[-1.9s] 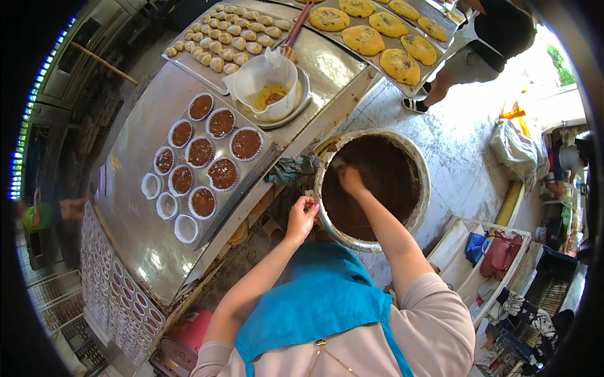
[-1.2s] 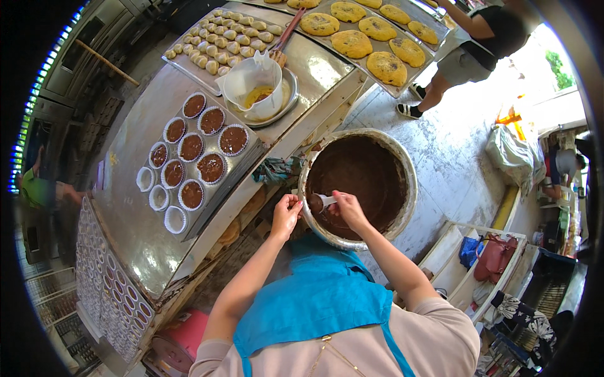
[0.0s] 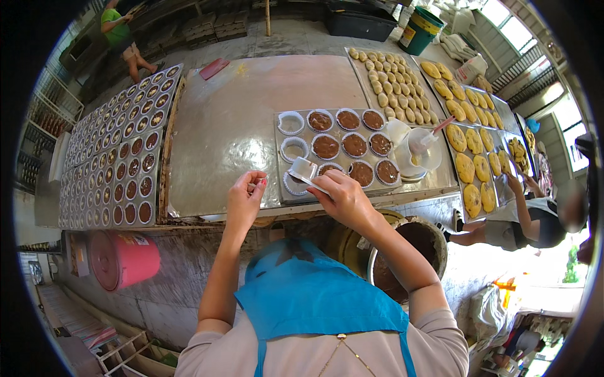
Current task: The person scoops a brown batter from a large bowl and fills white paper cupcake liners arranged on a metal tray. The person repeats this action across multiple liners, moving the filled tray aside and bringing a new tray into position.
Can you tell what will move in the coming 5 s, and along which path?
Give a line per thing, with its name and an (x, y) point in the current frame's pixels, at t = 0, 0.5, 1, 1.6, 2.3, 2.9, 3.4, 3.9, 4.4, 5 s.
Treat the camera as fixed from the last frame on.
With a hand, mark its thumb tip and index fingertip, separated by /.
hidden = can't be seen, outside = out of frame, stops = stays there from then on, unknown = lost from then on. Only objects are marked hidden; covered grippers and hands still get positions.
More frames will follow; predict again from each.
white measuring scoop: (305, 172) (312, 162) (304, 178) (325, 163) (394, 240) (375, 264) (380, 261) (426, 208) (303, 138) (303, 124)
left hand: (262, 182)/(263, 177) (264, 182)/(265, 176) (262, 182)/(263, 176) (267, 167)/(266, 157) (374, 241)/(374, 235) (368, 244)/(368, 244) (368, 245)/(369, 242) (352, 215)/(357, 210) (280, 149)/(277, 148) (284, 148)/(281, 148)
right hand: (313, 190)/(317, 185) (327, 195)/(327, 180) (318, 206)/(314, 193) (347, 176)/(344, 181) (400, 242)/(396, 244) (385, 258)/(379, 268) (399, 264)/(392, 270) (451, 214)/(442, 227) (313, 145)/(315, 144) (311, 153)/(314, 142)

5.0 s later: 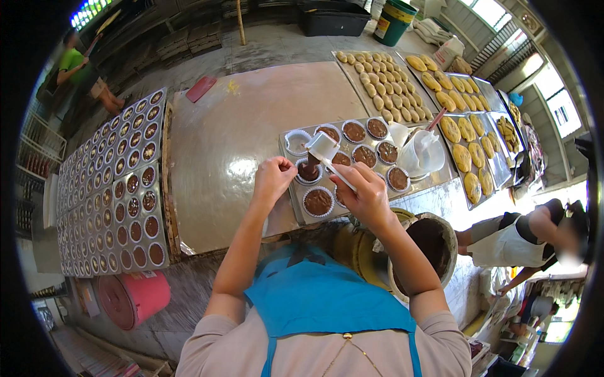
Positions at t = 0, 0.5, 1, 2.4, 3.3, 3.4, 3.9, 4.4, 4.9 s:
white measuring scoop: (324, 150) (321, 161) (318, 164) (410, 237) (393, 252) (396, 254) (441, 223) (319, 129) (306, 121)
left hand: (294, 169)/(290, 169) (293, 170)/(289, 171) (283, 163)/(283, 160) (365, 194)/(368, 188) (387, 205)/(390, 197) (385, 202)/(389, 195) (331, 163)/(333, 156) (286, 141)/(279, 144) (289, 146)/(281, 149)
right hand: (335, 179)/(338, 168) (325, 192)/(328, 181) (323, 197)/(323, 181) (412, 237)/(410, 238) (405, 253)/(396, 259) (414, 258)/(406, 263) (462, 231)/(454, 238) (339, 129)/(335, 137) (313, 143)/(315, 135)

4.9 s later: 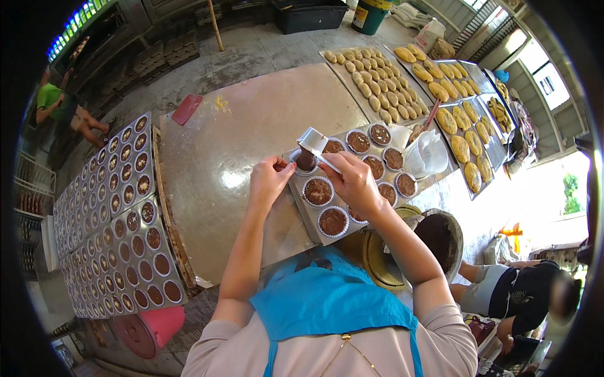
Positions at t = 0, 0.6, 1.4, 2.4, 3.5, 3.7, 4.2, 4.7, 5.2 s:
metal muffin tray with batter-filled liners: (351, 176) (351, 176) (351, 177) (355, 178) (242, 155) (208, 160) (188, 156) (187, 145) (188, 141)
left hand: (294, 166)/(285, 168) (292, 168)/(287, 169) (303, 212)/(296, 193) (302, 207)/(301, 199) (234, 224)/(216, 208) (214, 215)/(198, 206) (201, 193)/(188, 190) (203, 183)/(196, 184) (202, 175)/(199, 175)
right hand: (324, 167)/(326, 158) (330, 171)/(331, 154) (329, 167)/(328, 160) (425, 257)/(425, 258) (420, 242)/(418, 246) (421, 237)/(418, 240) (416, 249)/(412, 255) (415, 251)/(410, 256) (419, 254)/(414, 260)

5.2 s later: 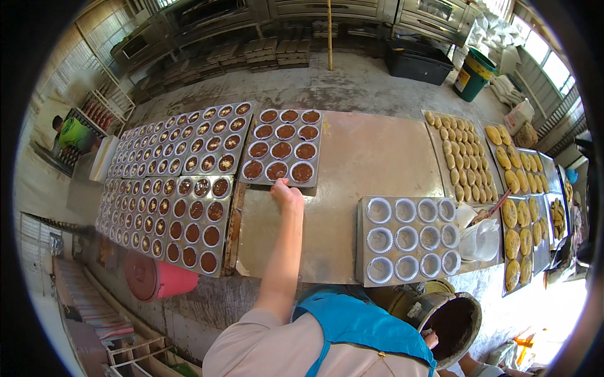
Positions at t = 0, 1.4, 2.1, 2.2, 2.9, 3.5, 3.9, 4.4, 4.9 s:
white measuring scoop: hidden (430, 330) (432, 314) (432, 312) (408, 328) (423, 324) (453, 319) (465, 264) (474, 263)
metal muffin tray with batter-filled liners: (283, 144) (284, 142) (290, 151) (293, 152) (303, 150) stops
left hand: (283, 179)/(280, 178) (284, 177)/(283, 178) (280, 178)/(277, 181) (283, 180)/(279, 179) (322, 235)/(314, 216) (339, 237)/(335, 222) (328, 232)/(325, 217) (342, 237)/(337, 225) (435, 253)/(440, 241)
right hand: (435, 330)/(428, 333) (440, 327)/(433, 330) (435, 319)/(434, 320) (434, 318)/(433, 318) (415, 323)/(411, 328) (438, 327)/(432, 330) (467, 324)/(461, 329) (473, 270)/(471, 270) (469, 279)/(474, 277)

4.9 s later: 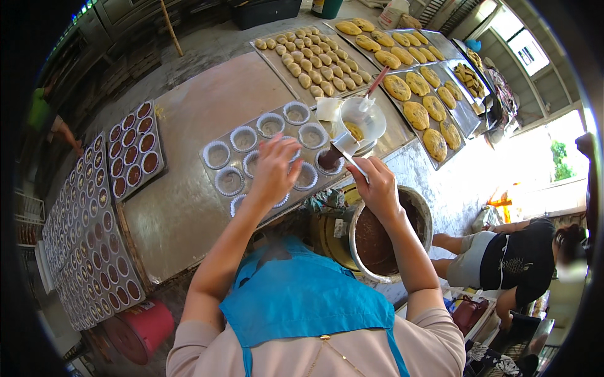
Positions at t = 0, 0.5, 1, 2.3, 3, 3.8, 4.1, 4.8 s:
white measuring scoop: (345, 147) (353, 137) (339, 158) (356, 134) (343, 129) (392, 207) (376, 202) (349, 230)
left hand: (298, 162)/(297, 147) (319, 152)/(315, 142) (307, 123)/(301, 121) (228, 149)/(232, 139) (209, 163)/(212, 154) (271, 181)/(271, 166) (291, 198)/(292, 185) (297, 201)/(300, 189)
right hand: (351, 168)/(356, 162) (360, 172)/(363, 159) (346, 183)/(345, 171) (362, 123)/(364, 124) (347, 127)/(349, 128) (402, 217)/(397, 217) (372, 209)/(371, 208) (357, 227)/(352, 235)

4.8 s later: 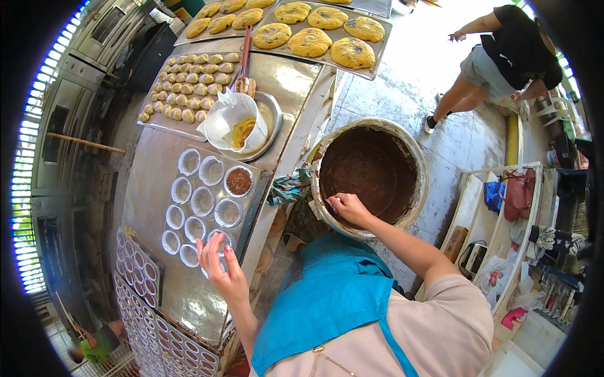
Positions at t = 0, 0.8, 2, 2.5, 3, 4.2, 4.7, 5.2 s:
white measuring scoop: (330, 203) (293, 160) (228, 200) (300, 162) (340, 153) (347, 172) (205, 165) (194, 159)
left hand: (226, 249)/(222, 237) (200, 262)/(194, 253) (190, 276)/(187, 267) (261, 243)/(262, 231) (312, 191)/(311, 182) (299, 202)/(299, 188) (220, 243)/(219, 230) (211, 249)/(209, 237)
right hand: (334, 196)/(338, 204) (326, 142)/(325, 157) (252, 207)/(251, 207) (329, 164)/(327, 179) (342, 163)/(341, 163) (375, 160)/(372, 174) (215, 161)/(220, 161) (216, 182)/(209, 174)

